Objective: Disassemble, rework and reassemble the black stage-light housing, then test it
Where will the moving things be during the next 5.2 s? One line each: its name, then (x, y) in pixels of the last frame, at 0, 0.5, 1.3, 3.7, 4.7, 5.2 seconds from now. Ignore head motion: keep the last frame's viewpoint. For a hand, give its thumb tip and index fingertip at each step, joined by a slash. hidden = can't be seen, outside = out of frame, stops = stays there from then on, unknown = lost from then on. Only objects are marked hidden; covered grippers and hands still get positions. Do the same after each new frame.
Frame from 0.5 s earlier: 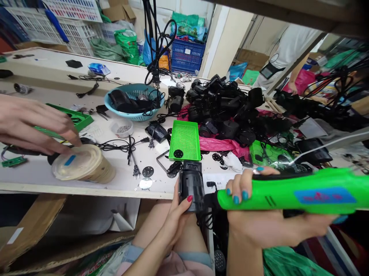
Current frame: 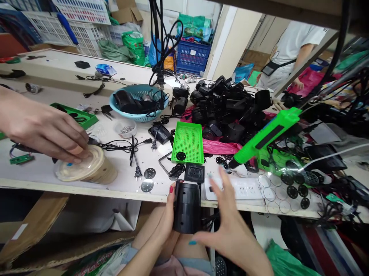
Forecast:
green electric screwdriver: (266, 138) (266, 138) (266, 138) (266, 138) (266, 138) (253, 111)
black housing cover half: (187, 207) (187, 212) (208, 193) (221, 161) stops
black housing base half: hidden hidden (180, 210) (177, 209) (144, 174) (144, 174)
wired LED module with white lens: hidden hidden (179, 213) (191, 212) (193, 173) (193, 177)
black perforated disc: hidden hidden hidden (194, 200) (196, 166) (196, 175)
left hand: (173, 187)/(181, 180) (172, 190)/(182, 185) (167, 189)/(179, 185) (169, 187)/(179, 187) (198, 173)/(195, 158) (194, 181)/(196, 166)
right hand: (196, 224)/(211, 176) (188, 228)/(181, 198) (202, 206)/(207, 173) (210, 213)/(203, 215) (205, 175)/(201, 177) (241, 115)/(245, 114)

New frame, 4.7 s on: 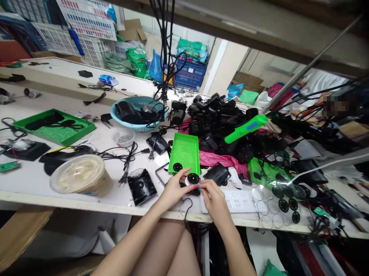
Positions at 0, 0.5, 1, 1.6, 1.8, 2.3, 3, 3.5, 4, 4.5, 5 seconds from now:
green electric screwdriver: (247, 129) (245, 129) (247, 165) (230, 166) (227, 165) (236, 167) (282, 194) (259, 180) (256, 186) (250, 177) (248, 176)
wired LED module with white lens: (190, 186) (190, 191) (190, 194) (191, 195) (191, 195) (190, 195) (192, 193) stops
black perforated disc: (193, 179) (194, 188) (195, 192) (195, 193) (195, 193) (196, 192) (188, 164) stops
left hand: (196, 186)/(192, 170) (191, 194)/(193, 178) (192, 199)/(194, 179) (194, 200)/(195, 183) (194, 200)/(195, 183) (194, 196)/(197, 192) (185, 165)/(191, 163) (194, 201)/(196, 188) (193, 200)/(197, 185) stops
right hand: (203, 189)/(198, 190) (235, 132)/(239, 131) (266, 180)/(234, 155) (243, 178)/(215, 164) (239, 174)/(213, 163) (252, 175)/(222, 159) (325, 224)/(265, 180) (284, 206)/(266, 184) (276, 198)/(266, 188) (276, 197)/(261, 183) (272, 201)/(258, 183)

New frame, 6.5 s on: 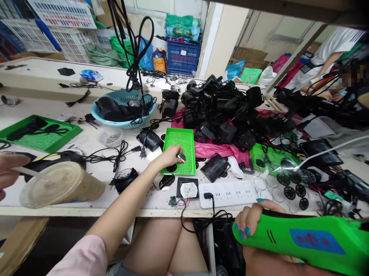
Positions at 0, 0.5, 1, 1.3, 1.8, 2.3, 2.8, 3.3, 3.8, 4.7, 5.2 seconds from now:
green electric screwdriver: (300, 239) (255, 202) (245, 204) (244, 201) (263, 206) (276, 205) (245, 184) (237, 178) (217, 172) (225, 169) (220, 161)
black perforated disc: (180, 158) (200, 178) (206, 201) (204, 199) (185, 186) (190, 188) stops
left hand: (183, 163)/(181, 155) (206, 187)/(201, 171) (210, 219)/(219, 193) (205, 212)/(220, 192) (186, 194)/(191, 181) (192, 198)/(195, 184) (192, 197)/(197, 182) (192, 198)/(197, 182) (192, 198)/(195, 186) (192, 197)/(192, 178) (193, 197)/(192, 181)
right hand: (312, 266)/(263, 204) (225, 193)/(234, 183) (213, 199)/(224, 184) (212, 197)/(223, 182) (263, 211)/(242, 183) (306, 235)/(238, 175) (252, 197)/(217, 165) (248, 191)/(212, 161) (230, 185)/(197, 163) (225, 177)/(210, 155) (189, 177)/(196, 168)

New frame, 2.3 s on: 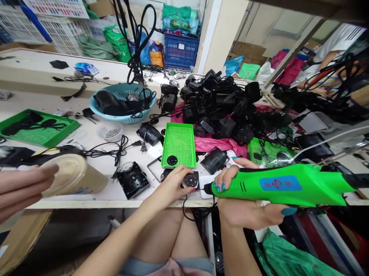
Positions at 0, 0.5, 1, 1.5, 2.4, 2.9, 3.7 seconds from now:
green electric screwdriver: (274, 186) (246, 170) (238, 164) (219, 159) (227, 157) (221, 151) (222, 150)
right hand: (300, 207)/(238, 162) (252, 180)/(218, 154) (248, 174)/(213, 150) (232, 170)/(199, 153) (227, 163)/(212, 145) (191, 167)/(197, 158) (196, 168)/(208, 156)

